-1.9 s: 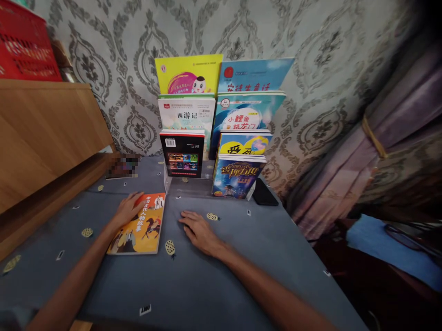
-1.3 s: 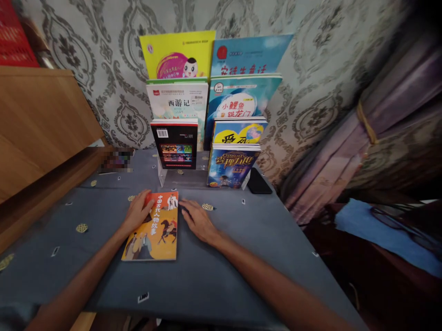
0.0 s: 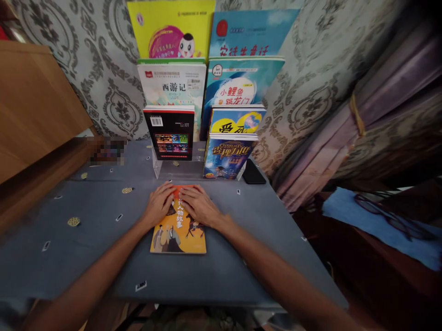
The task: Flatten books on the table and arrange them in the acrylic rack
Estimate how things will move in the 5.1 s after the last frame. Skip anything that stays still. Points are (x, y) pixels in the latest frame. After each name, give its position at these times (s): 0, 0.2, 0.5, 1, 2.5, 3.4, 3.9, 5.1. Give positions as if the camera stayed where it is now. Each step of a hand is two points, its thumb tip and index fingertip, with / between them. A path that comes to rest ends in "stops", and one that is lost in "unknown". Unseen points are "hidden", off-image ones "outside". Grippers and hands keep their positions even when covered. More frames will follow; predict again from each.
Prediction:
left hand: (171, 194)/(177, 190) (172, 196)/(177, 190) (173, 196)/(178, 190) (175, 197)/(179, 189) (200, 226)/(203, 210) (198, 222)/(202, 207) (179, 203)/(185, 194) (203, 200)/(202, 192)
right hand: (182, 202)/(175, 198) (182, 202)/(175, 197) (189, 198)/(185, 191) (193, 196)/(187, 191) (200, 185)/(194, 182) (198, 192)/(191, 185) (199, 192)/(192, 186) (204, 183)/(198, 178)

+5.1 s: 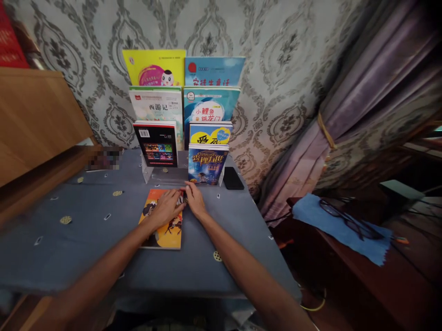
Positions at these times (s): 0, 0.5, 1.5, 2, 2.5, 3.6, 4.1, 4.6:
orange paperback book: (163, 217) (161, 216) (160, 216) (152, 207) stops
left hand: (184, 201)/(185, 194) (177, 205)/(184, 200) (173, 250)/(183, 237) (151, 223)/(149, 234) (170, 194)/(174, 187) (179, 213)/(188, 211) (172, 219)/(184, 213) (146, 230)/(159, 222)
right hand: (187, 186)/(182, 182) (185, 187)/(180, 184) (184, 191)/(179, 186) (185, 213)/(180, 207) (186, 211)/(179, 207) (190, 205)/(186, 199) (188, 208)/(182, 202) (187, 210)/(180, 205)

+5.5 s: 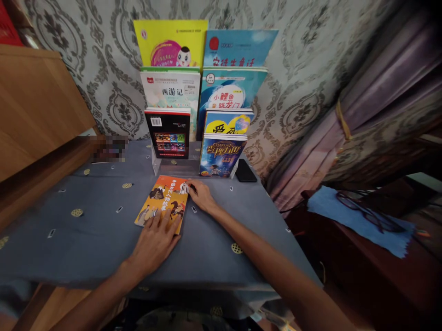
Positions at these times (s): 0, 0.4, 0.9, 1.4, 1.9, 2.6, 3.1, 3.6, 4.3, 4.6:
orange paperback book: (164, 203) (165, 202) (165, 202) (165, 202) (164, 215) (153, 233) (155, 187) (163, 210) stops
left hand: (175, 233)/(179, 216) (178, 230)/(181, 214) (180, 230)/(175, 216) (180, 230)/(180, 208) (183, 267)/(180, 225) (146, 262)/(158, 243) (143, 162)/(138, 168) (162, 181)/(155, 184) (174, 215)/(180, 203) (166, 192)/(169, 184)
right hand: (189, 189)/(184, 185) (188, 193)/(181, 188) (188, 234)/(175, 231) (188, 222)/(177, 220) (183, 199)/(178, 192) (190, 242)/(185, 217) (186, 191)/(186, 192) (180, 206)/(186, 214) stops

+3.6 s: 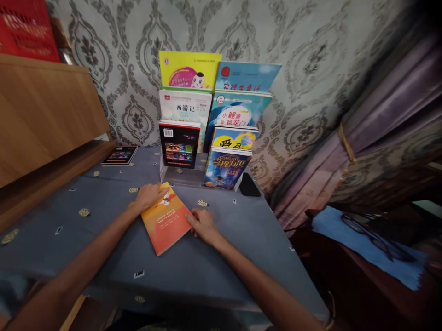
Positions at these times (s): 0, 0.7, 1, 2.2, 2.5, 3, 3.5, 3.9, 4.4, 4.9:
left hand: (167, 188)/(161, 191) (178, 222)/(184, 211) (171, 199)/(174, 191) (180, 241)/(189, 237) (173, 226)/(181, 221) (144, 208)/(142, 191) (146, 206)/(142, 194) (148, 205)/(145, 193) (149, 235)/(155, 219) (164, 256)/(174, 239)
right hand: (184, 214)/(189, 222) (184, 215)/(188, 224) (185, 215)/(188, 224) (187, 216)/(187, 222) (185, 218)/(184, 224) (146, 210)/(138, 204) (147, 200)/(143, 196) (172, 198)/(168, 191) stops

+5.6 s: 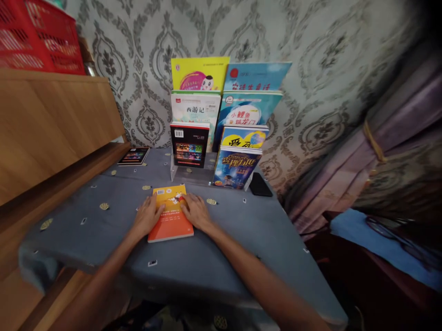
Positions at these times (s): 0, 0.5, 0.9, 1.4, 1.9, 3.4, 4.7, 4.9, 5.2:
left hand: (161, 205)/(156, 193) (168, 202)/(165, 197) (170, 196)/(167, 187) (171, 201)/(174, 197) (196, 216)/(191, 211) (170, 240)/(173, 217) (169, 211)/(172, 205) (162, 200)/(162, 192) (161, 196)/(160, 193)
right hand: (182, 203)/(180, 196) (184, 204)/(182, 193) (185, 204)/(193, 186) (194, 199)/(194, 199) (200, 198)/(200, 201) (198, 187)/(196, 184) (180, 219)/(178, 207) (184, 215)/(185, 202) (186, 216)/(184, 203)

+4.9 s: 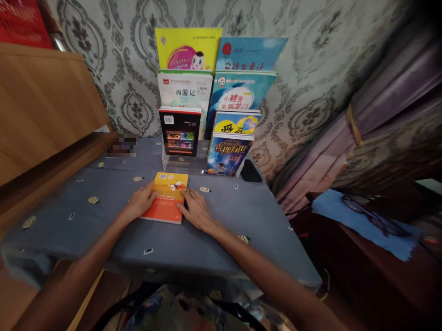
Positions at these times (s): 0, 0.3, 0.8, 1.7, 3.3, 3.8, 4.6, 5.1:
orange paperback book: (166, 197) (167, 198) (171, 193) (175, 177) (175, 161) (182, 150) (183, 144) (180, 152)
left hand: (155, 191)/(155, 183) (154, 187)/(153, 184) (159, 184)/(158, 174) (164, 181)/(161, 171) (169, 166)/(167, 158) (169, 157)/(167, 145) (171, 154)/(169, 146) (167, 151)/(167, 144)
right hand: (178, 204)/(179, 191) (181, 205)/(178, 193) (183, 190)/(184, 185) (188, 187)/(187, 175) (190, 164)/(188, 159) (193, 155)/(193, 150) (194, 151)/(193, 148) (197, 156)/(196, 145)

